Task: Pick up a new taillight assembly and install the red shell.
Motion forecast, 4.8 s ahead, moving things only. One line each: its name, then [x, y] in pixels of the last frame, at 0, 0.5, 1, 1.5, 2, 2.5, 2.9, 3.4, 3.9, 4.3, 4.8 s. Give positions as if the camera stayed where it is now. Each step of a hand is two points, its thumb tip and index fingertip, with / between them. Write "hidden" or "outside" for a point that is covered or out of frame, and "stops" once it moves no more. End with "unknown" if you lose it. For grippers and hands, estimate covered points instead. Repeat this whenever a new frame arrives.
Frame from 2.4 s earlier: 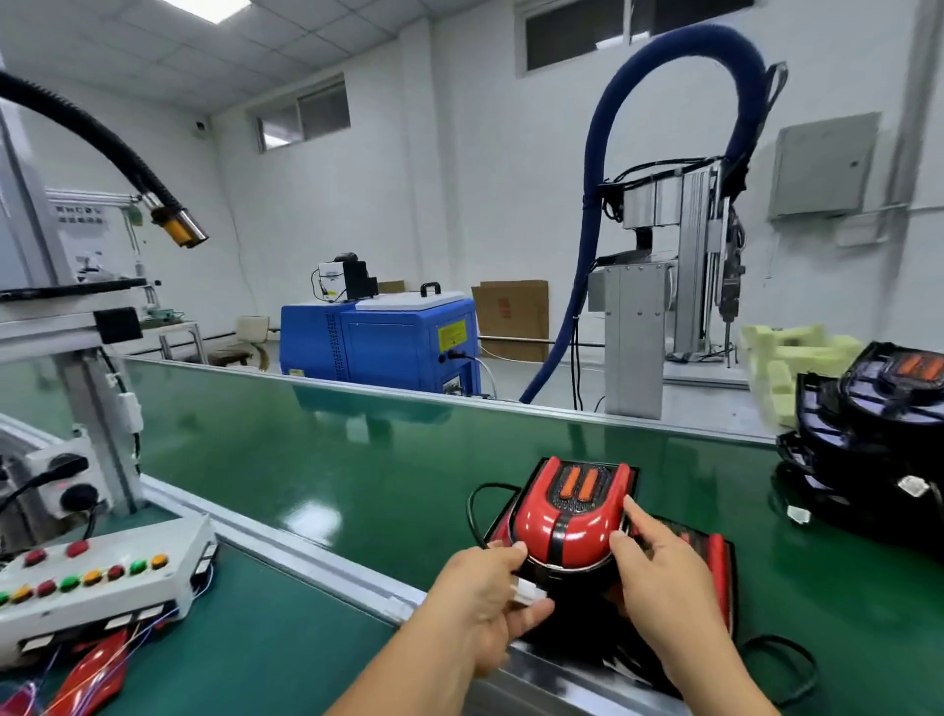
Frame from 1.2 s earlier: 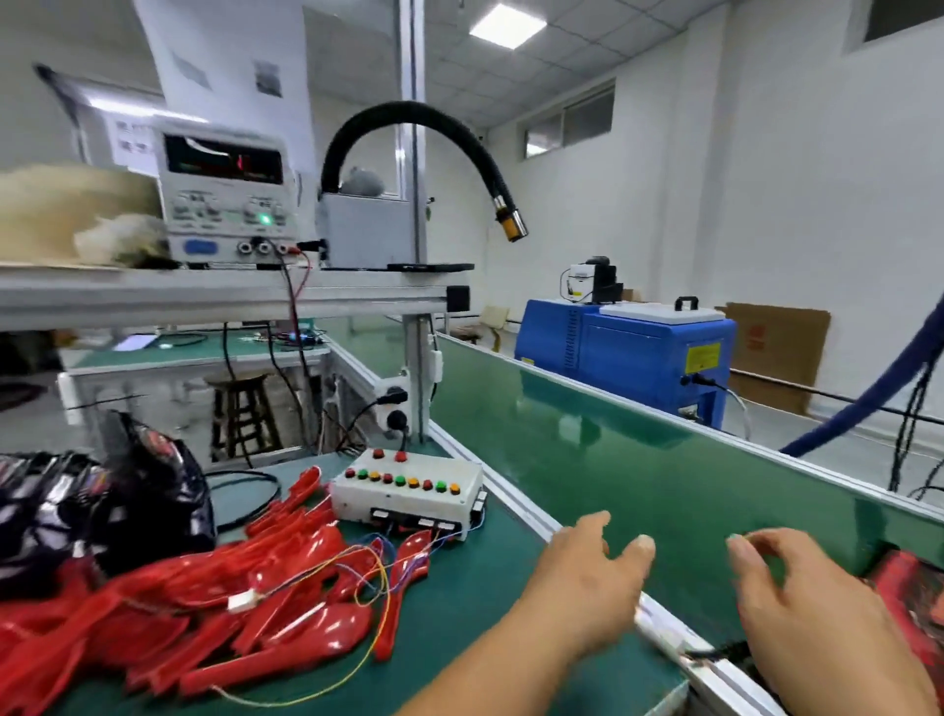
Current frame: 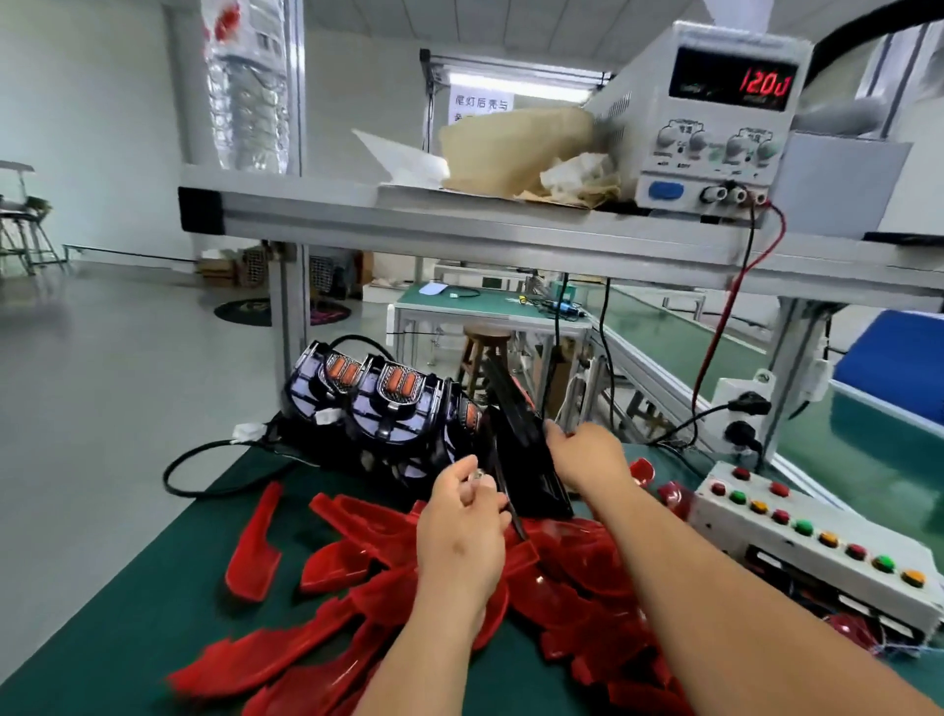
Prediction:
black taillight assembly with cable: [522, 440] [537, 379] [633, 540] outside [593, 704] [555, 681] [554, 654] [551, 649] [570, 660] [568, 648] [592, 658]
curved red shell piece: hidden hidden hidden hidden hidden [684, 554] [714, 508] [576, 550] [564, 567] [556, 564] [575, 567]
left hand: [483, 473]/[473, 451] [480, 461]/[474, 442] [425, 432]/[477, 442] [534, 632]/[537, 600] [509, 581]/[535, 583] [473, 567]/[509, 577] [467, 554]/[494, 559] [438, 529]/[492, 551] [498, 545]/[498, 550] [489, 543]/[492, 542] [507, 568]/[500, 540]
right hand: [548, 421]/[567, 454] [571, 395]/[588, 427] [709, 584]/[722, 603] outside [700, 535]/[693, 559] [699, 521]/[704, 537] [810, 510]/[786, 479] [661, 545]/[650, 530] [635, 561]/[628, 554] [623, 564]/[619, 552] [649, 574]/[621, 571]

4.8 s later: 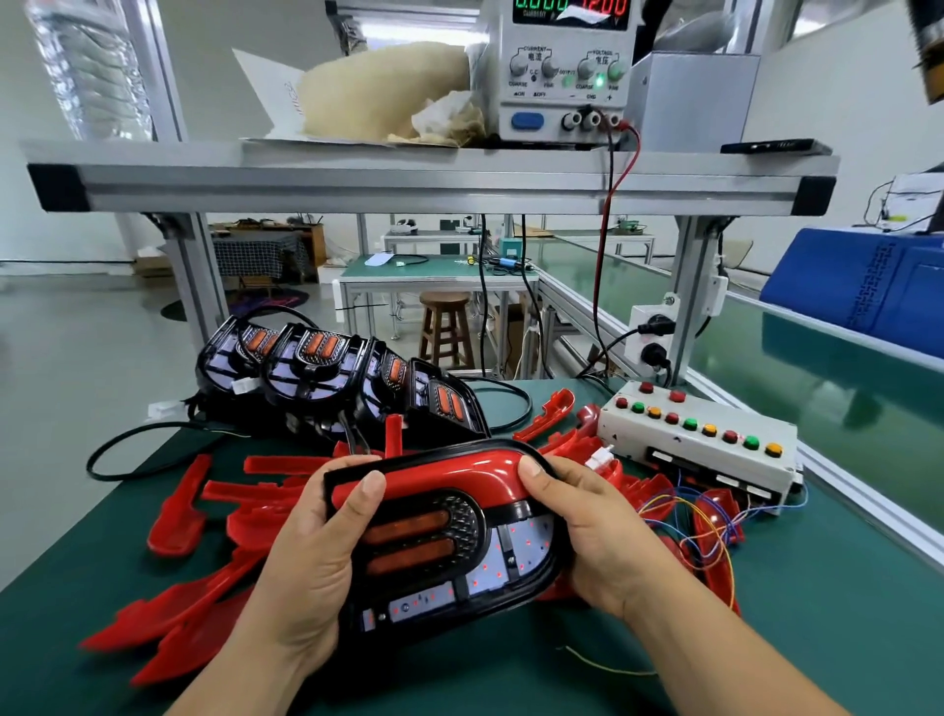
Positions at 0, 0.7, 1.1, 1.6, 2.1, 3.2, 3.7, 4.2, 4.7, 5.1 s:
black taillight assembly with cable: [447, 539] [443, 545] [442, 550] [440, 546] [449, 539] [483, 480] [482, 479] [470, 471] [484, 476] [478, 473]
curved red shell piece: [450, 474] [446, 481] [445, 484] [443, 482] [450, 476] [493, 431] stops
curved red shell piece: hidden hidden hidden hidden hidden [252, 524] [241, 475] [481, 501] [511, 515] [508, 507]
left hand: [382, 481]/[386, 463] [384, 487]/[385, 471] [385, 492]/[383, 470] [386, 485]/[388, 473] [390, 473]/[394, 468] [256, 510]/[234, 493] [190, 404]/[178, 387] [550, 512]/[540, 450] [541, 553]/[544, 480] [542, 529]/[541, 467]
right hand: [512, 469]/[494, 473] [500, 478]/[478, 473] [502, 482]/[479, 479] [502, 478]/[478, 479] [508, 467]/[490, 468] [539, 455]/[523, 457] [537, 450]/[520, 454] [531, 461]/[522, 459] [556, 444]/[529, 456] [559, 445]/[526, 454]

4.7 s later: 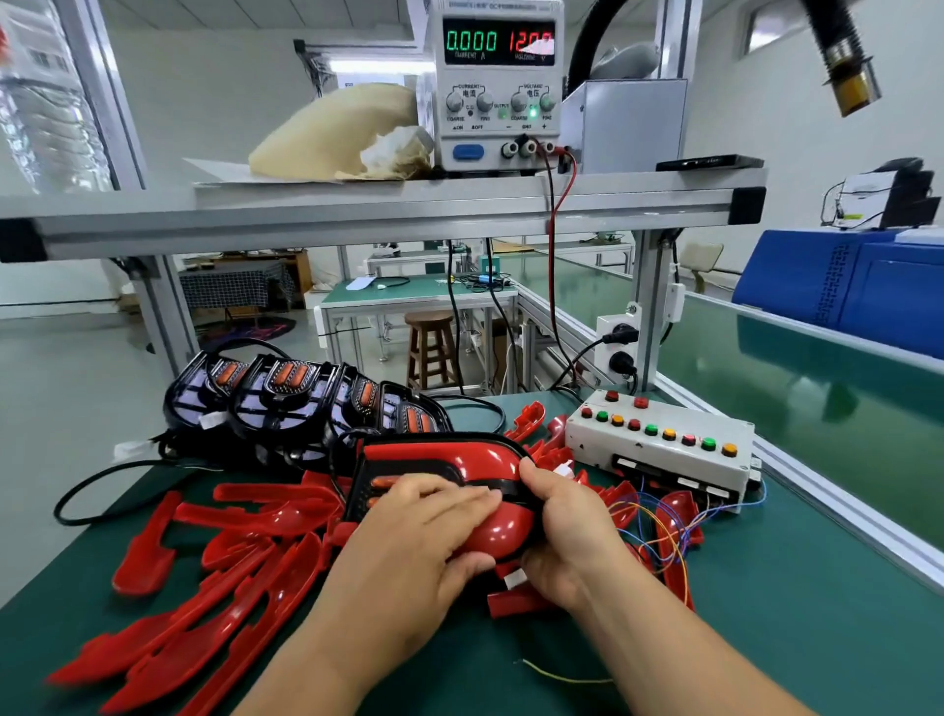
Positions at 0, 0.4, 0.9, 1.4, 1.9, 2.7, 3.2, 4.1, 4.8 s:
black taillight assembly with cable: [443, 495] [438, 492] [433, 490] [452, 471] [454, 469] [461, 461] [464, 460] [461, 455] [447, 544]
curved red shell piece: [454, 455] [448, 453] [442, 447] [455, 426] [455, 422] [462, 414] [465, 414] [462, 407] [452, 491]
curved red shell piece: [465, 531] [463, 524] [458, 527] [464, 505] [467, 506] [472, 502] [473, 501] [465, 495] [459, 591]
left hand: [495, 567]/[497, 495] [495, 543]/[493, 482] [506, 543]/[499, 487] [382, 458]/[405, 449] [415, 494]/[398, 429] [399, 512]/[411, 455] [399, 506]/[415, 463] [376, 477]/[403, 448] [352, 604]/[382, 571]
right hand: [512, 458]/[487, 471] [514, 459]/[483, 470] [482, 466]/[469, 463] [508, 455]/[490, 434] [510, 447]/[499, 425] [506, 465]/[495, 434] [512, 463]/[501, 439] [514, 451]/[498, 433] [518, 531]/[525, 525]

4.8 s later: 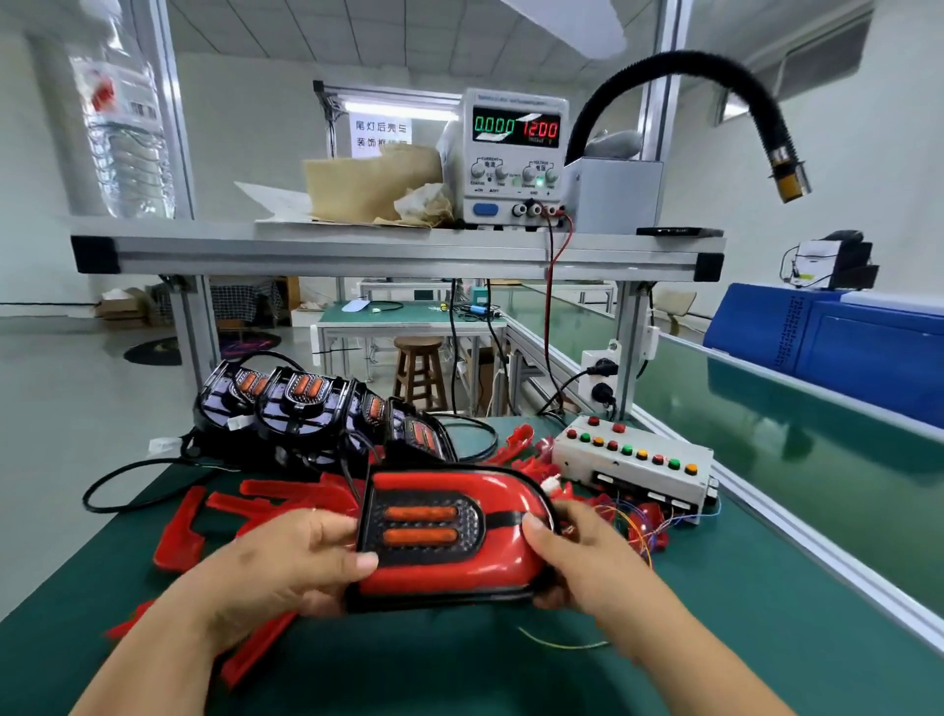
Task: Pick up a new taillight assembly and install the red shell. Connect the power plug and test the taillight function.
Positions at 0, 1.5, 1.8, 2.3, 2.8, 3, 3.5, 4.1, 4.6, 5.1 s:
black taillight assembly with cable: [454, 534] [436, 594] [436, 594] [436, 594] [436, 594] [436, 594] [436, 594] [436, 594] [436, 594] [449, 579]
curved red shell piece: [465, 486] [457, 544] [457, 544] [457, 544] [457, 544] [457, 544] [457, 544] [457, 544] [457, 544] [463, 529]
curved red shell piece: [465, 573] [453, 634] [453, 634] [453, 634] [453, 634] [453, 634] [453, 634] [453, 634] [453, 634] [465, 620]
white test plug with colored wires: hidden hidden [563, 480] [565, 459] [567, 441] [559, 446] [558, 459] [550, 473] [565, 491] [559, 494]
left hand: [392, 563]/[409, 545] [360, 570]/[340, 556] [533, 445]/[533, 449] [548, 483]/[539, 480] [564, 438]/[577, 436] [562, 433]/[560, 445] [568, 446]/[561, 455] [561, 457]/[552, 466] [349, 500]/[332, 535] [360, 504]/[386, 537]
right hand: [519, 518]/[523, 515] [571, 470]/[578, 497] [607, 462]/[600, 470] [604, 470]/[596, 476] [600, 458]/[595, 466] [594, 458]/[584, 461] [579, 467]/[572, 470] [569, 476]/[566, 488] [588, 487]/[581, 501] [573, 464]/[578, 476]

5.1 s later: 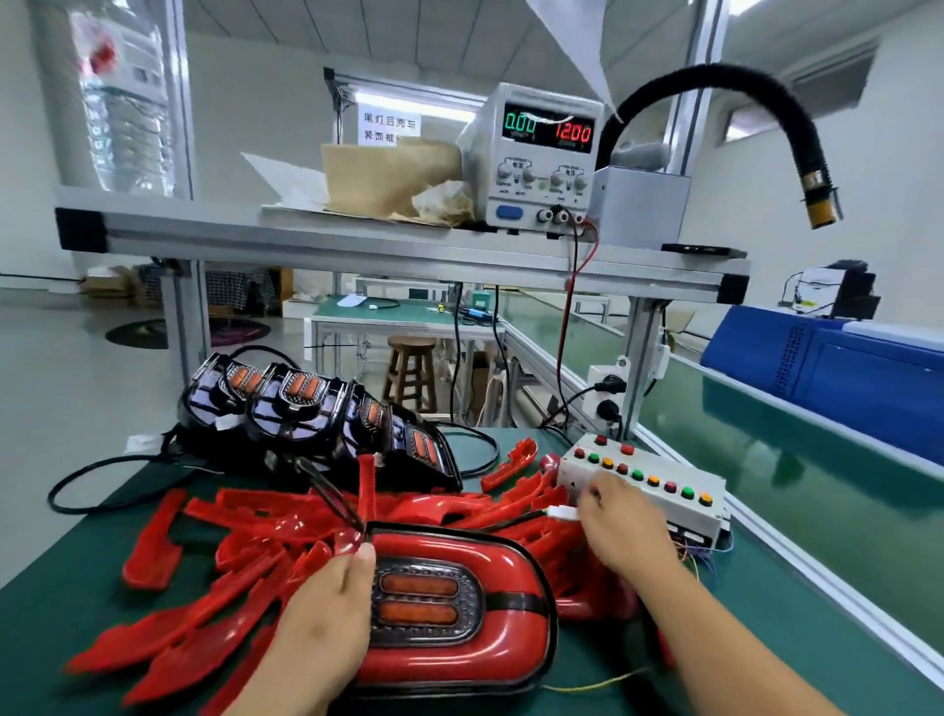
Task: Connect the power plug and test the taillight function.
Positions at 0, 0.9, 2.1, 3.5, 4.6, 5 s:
black taillight assembly with cable: [447, 608] [440, 587] [442, 583] stops
curved red shell piece: [463, 552] [453, 533] [451, 529] stops
curved red shell piece: [465, 657] [453, 629] [456, 623] stops
left hand: [359, 527]/[385, 565] [344, 527]/[350, 519] [347, 524]/[367, 527] [343, 525]/[377, 539] [341, 525]/[378, 542] [345, 523]/[368, 533]
right hand: [585, 489]/[590, 503] [529, 465]/[559, 475] [522, 469]/[563, 475] [596, 507]/[633, 472] [552, 482]/[598, 454] [543, 486]/[597, 471]

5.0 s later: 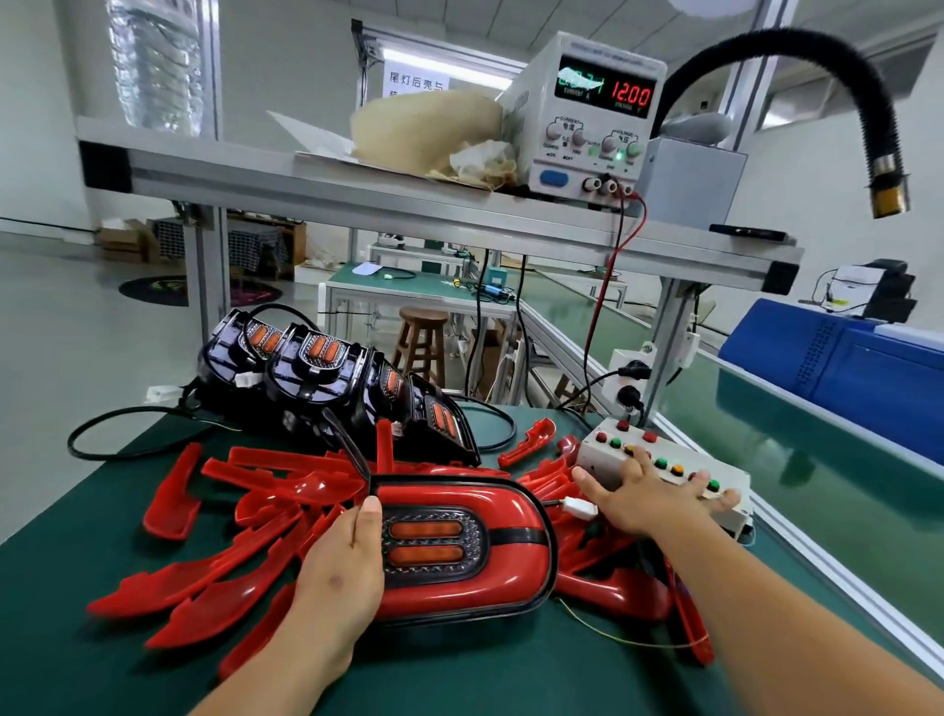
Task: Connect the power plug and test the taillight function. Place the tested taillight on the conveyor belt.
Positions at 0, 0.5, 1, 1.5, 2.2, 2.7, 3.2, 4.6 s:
curved red shell piece: [472, 499] [471, 501] [472, 498] [473, 506] [522, 527] hidden hidden [455, 502]
curved red shell piece: [472, 590] [472, 591] [472, 588] [473, 601] [494, 598] [494, 598] [494, 598] [457, 606]
white test plug with colored wires: [586, 509] [586, 509] [586, 509] [586, 509] [578, 483] [580, 486] [575, 493] hidden
left hand: [367, 489]/[390, 501] [364, 491]/[400, 509] [365, 491]/[397, 511] [371, 495]/[360, 484] [543, 463]/[558, 445] [582, 482]/[558, 479] [582, 485]/[555, 497] [293, 466]/[278, 391]
right hand: [568, 467]/[619, 456] [584, 476]/[627, 453] [584, 476]/[630, 452] [593, 475]/[617, 479] [567, 479]/[574, 472] [577, 485]/[566, 471] [571, 500]/[563, 489] [488, 515]/[498, 492]

